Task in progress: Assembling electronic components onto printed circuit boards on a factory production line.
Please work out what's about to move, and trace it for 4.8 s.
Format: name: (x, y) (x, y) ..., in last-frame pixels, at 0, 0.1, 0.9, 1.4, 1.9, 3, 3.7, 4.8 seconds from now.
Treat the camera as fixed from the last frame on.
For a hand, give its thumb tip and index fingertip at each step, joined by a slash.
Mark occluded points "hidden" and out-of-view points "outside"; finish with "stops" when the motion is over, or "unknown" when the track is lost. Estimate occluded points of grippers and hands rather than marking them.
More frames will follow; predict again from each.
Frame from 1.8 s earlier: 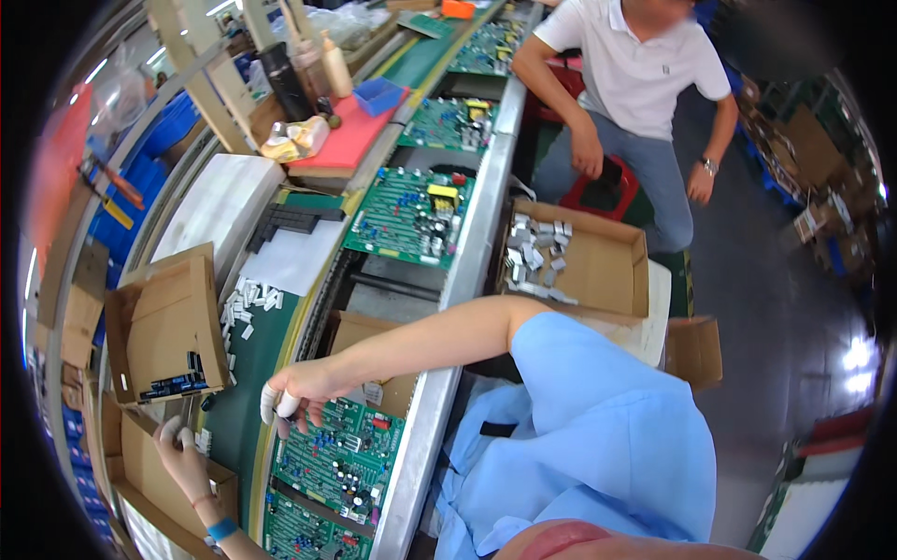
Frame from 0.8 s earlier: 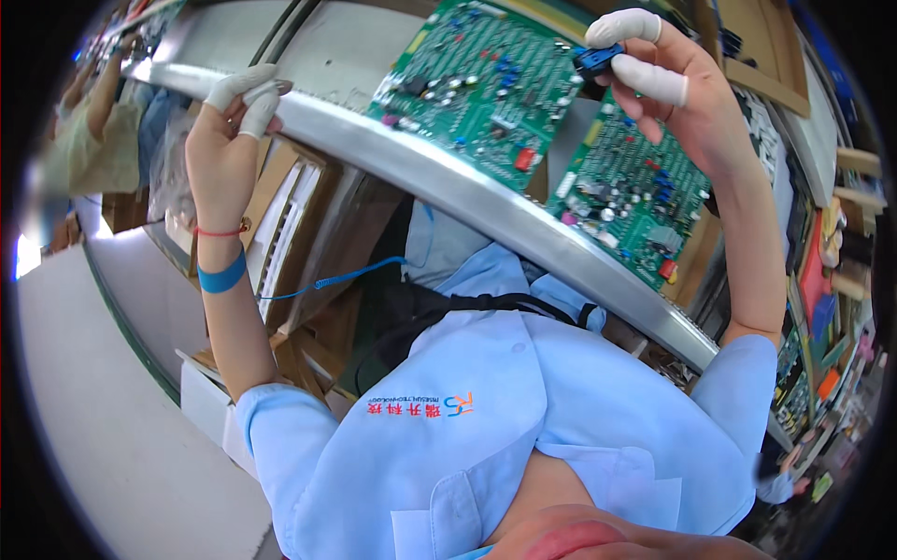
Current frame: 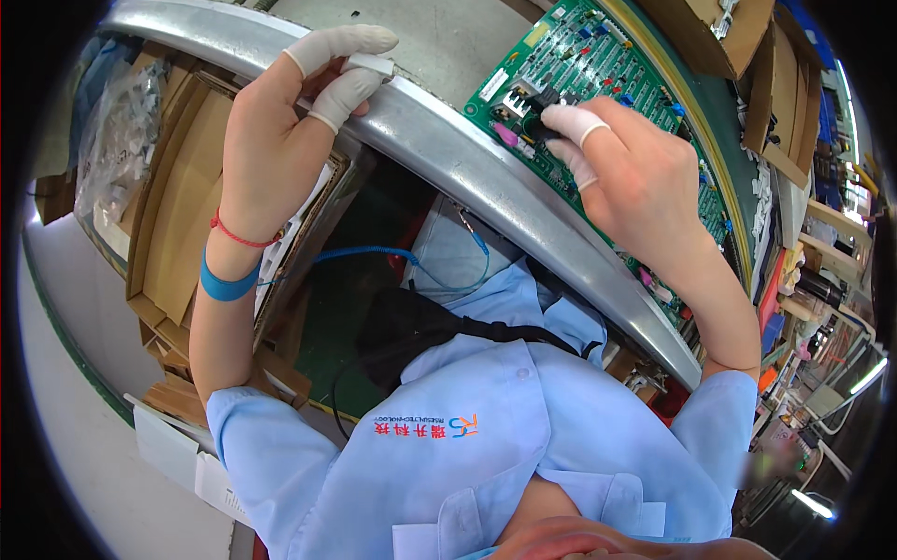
left hand: (367, 82)/(386, 41) (369, 82)/(388, 41) (530, 138)/(541, 134) (530, 139)/(543, 131) (551, 132)/(567, 131) (463, 24)/outside (472, 37)/outside (344, 46)/(341, 15)
right hand: (567, 149)/(564, 128) (573, 148)/(568, 133) (664, 222)/(674, 179) (676, 235)/(685, 202) (676, 231)/(686, 198) (591, 300)/(585, 296) (589, 295)/(590, 272) (599, 335)/(623, 323)

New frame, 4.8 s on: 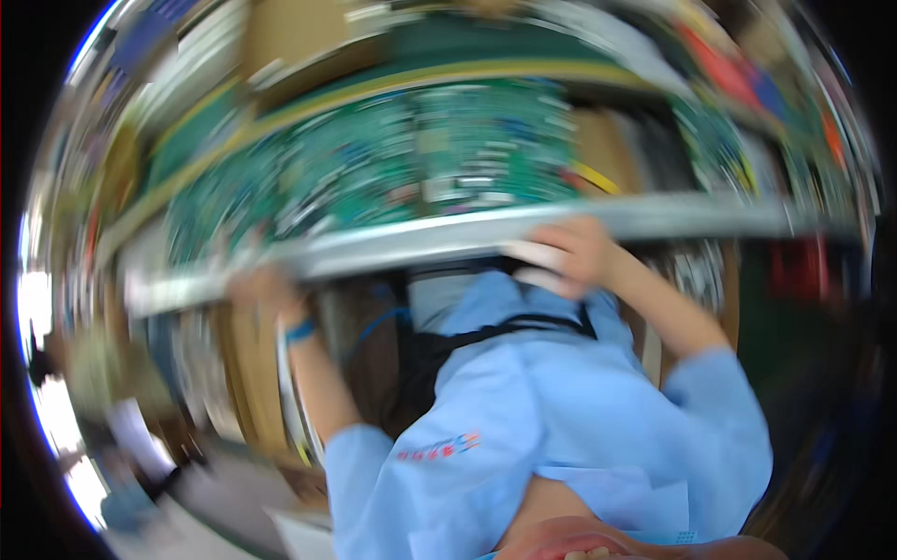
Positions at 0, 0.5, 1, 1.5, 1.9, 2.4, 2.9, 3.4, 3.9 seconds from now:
finned aluminium heat sink: hidden hidden hidden (816, 198) (580, 9) (504, 24) (507, 129) (503, 184) (496, 192)
yellow and black transformer: (307, 464) (307, 464) (307, 464) (307, 464) (307, 464) (306, 468) (305, 471) (302, 472) (273, 499)
left hand: (257, 257)/(241, 247) (225, 223)/(203, 217) (230, 256)/(210, 252) (241, 254)/(214, 249) (251, 246)/(230, 237) (313, 448)/(315, 458) (308, 477)/(311, 471) (304, 473)/(298, 469) (262, 497)/(263, 492)
right hand: (523, 276)/(506, 252) (733, 325)/(740, 319) (694, 317)/(702, 312) (820, 211)/(805, 178) (601, 1)/(568, 0) (513, 22)/(489, 8) (526, 130)/(502, 100) (532, 188)/(514, 170) (525, 196)/(507, 180)

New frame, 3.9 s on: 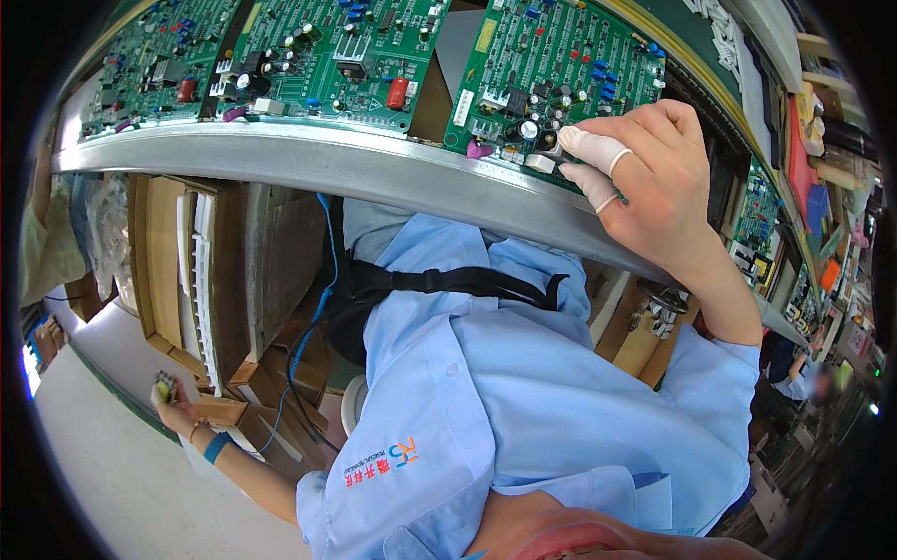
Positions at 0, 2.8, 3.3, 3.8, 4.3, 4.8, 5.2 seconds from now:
green circuit board: (558, 87) (558, 87) (558, 87) (558, 87) (627, 131) (653, 141) (653, 141)
finned aluminium heat sink: (549, 143) hidden hidden hidden hidden (644, 171) (644, 171)
yellow and black transformer: (165, 388) (606, 132) (598, 135) (608, 144) (638, 157) (665, 176) (665, 176)
left hand: (155, 384)/(156, 375) (566, 142)/(631, 59) (569, 149)/(621, 67) (571, 151)/(647, 108) (606, 162)/(682, 123) (581, 108)/(637, 11) (239, 62)/(216, 5)

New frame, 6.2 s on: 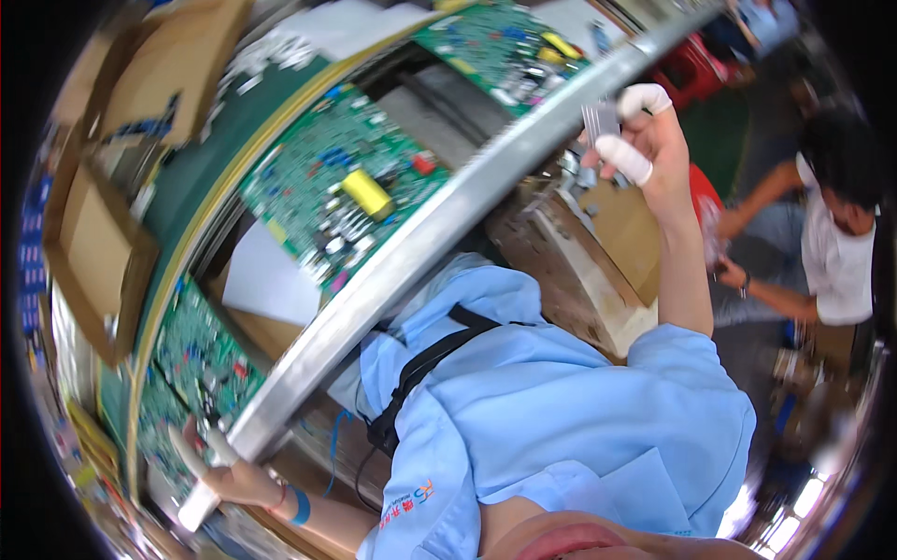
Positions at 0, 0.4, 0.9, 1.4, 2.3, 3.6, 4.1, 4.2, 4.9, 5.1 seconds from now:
finned aluminium heat sink: (600, 123) (270, 256) (216, 400) (223, 390) (241, 355) (241, 339) (249, 337) (251, 338) (269, 334) (269, 334)
shallow cardboard tray with white foam: (308, 521) (308, 521) (308, 521) (308, 521) (294, 524) outside outside stops
left hand: (205, 435)/(171, 431) (252, 473)/(223, 479) (266, 462)/(237, 468) (276, 458)/(243, 464) (305, 494)/(284, 502) outside outside outside (292, 478)/(289, 477) (287, 478)/(285, 478)
right hand: (597, 143)/(617, 113) (284, 268)/(232, 250) (225, 401)/(199, 407) (229, 394)/(209, 399) (244, 356)/(223, 366) (248, 340)/(233, 348) (254, 338)/(238, 349) (257, 340)/(241, 347) (234, 295)/(204, 304) (263, 243)/(233, 247)

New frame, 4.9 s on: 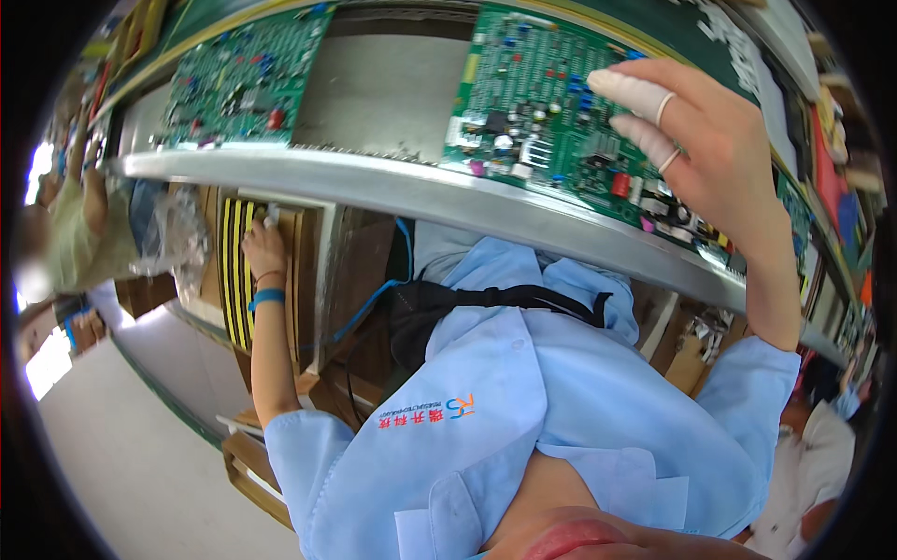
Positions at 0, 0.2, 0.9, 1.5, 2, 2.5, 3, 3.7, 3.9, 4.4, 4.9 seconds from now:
green circuit board: (687, 203) (687, 203) (687, 203) (687, 203) (687, 203) (687, 203) (687, 203) (687, 203) (687, 203) (754, 219) (772, 237)
green circuit board: (547, 112) (547, 112) (547, 112) (547, 112) (547, 112) (547, 112) (547, 112) (539, 107) (559, 110) (638, 142) (687, 164)
green circuit board: (792, 224) (792, 224) (792, 224) (792, 224) (792, 224) (792, 224) (792, 224) (792, 224) (792, 224) (853, 316) (859, 341)
yellow and black transformer: hidden (265, 215) (234, 216) (489, 110) (497, 127) (499, 121) (504, 144) (814, 304) stops
left hand: (268, 229)/(266, 225) (264, 225)/(262, 223) (218, 227)/(214, 208) (541, 156)/(603, 57) (553, 174)/(616, 81) (542, 152)/(599, 88) (538, 162)/(604, 104) (460, 67)/(433, 101) (479, 73)/(445, 103) (577, 112)/(520, 125) (611, 138)/(582, 130)
right hand: (628, 130)/(608, 91) (682, 152)/(676, 121) (723, 126)/(718, 96) (757, 132)/(760, 116) (752, 130)/(751, 114) unknown

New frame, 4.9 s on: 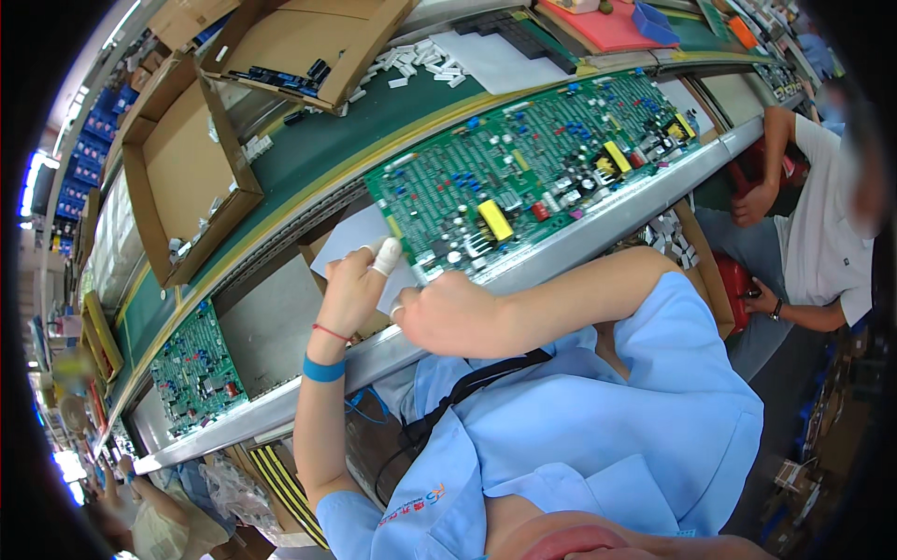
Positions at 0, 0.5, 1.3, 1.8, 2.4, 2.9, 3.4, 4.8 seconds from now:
green circuit board: (577, 147) (699, 90) stops
green circuit board: (460, 196) (549, 148) (650, 110) stops
green circuit board: (203, 364) (203, 364) (203, 364) (226, 349) (383, 249) (398, 242) stops
green circuit board: (168, 392) (168, 392) (173, 399) (183, 379) (267, 313) stops
green circuit board: (652, 119) (663, 94) (663, 94) (663, 94) (663, 94) (663, 94) (663, 94) hidden
left hand: (394, 247)/(388, 253) (396, 236)/(399, 230) (166, 363)/(158, 351) (182, 363)/(171, 351) (283, 297)/(276, 280) (307, 221)/(302, 220) (409, 91)/(386, 100) (341, 319)/(340, 331)
right hand: (421, 323)/(422, 315) (530, 227)/(532, 225) (643, 137)/(644, 140) (502, 79)/(484, 66) (403, 91)/(395, 88) (417, 83)/(407, 80) (433, 77)/(428, 72) (429, 65)/(420, 52)

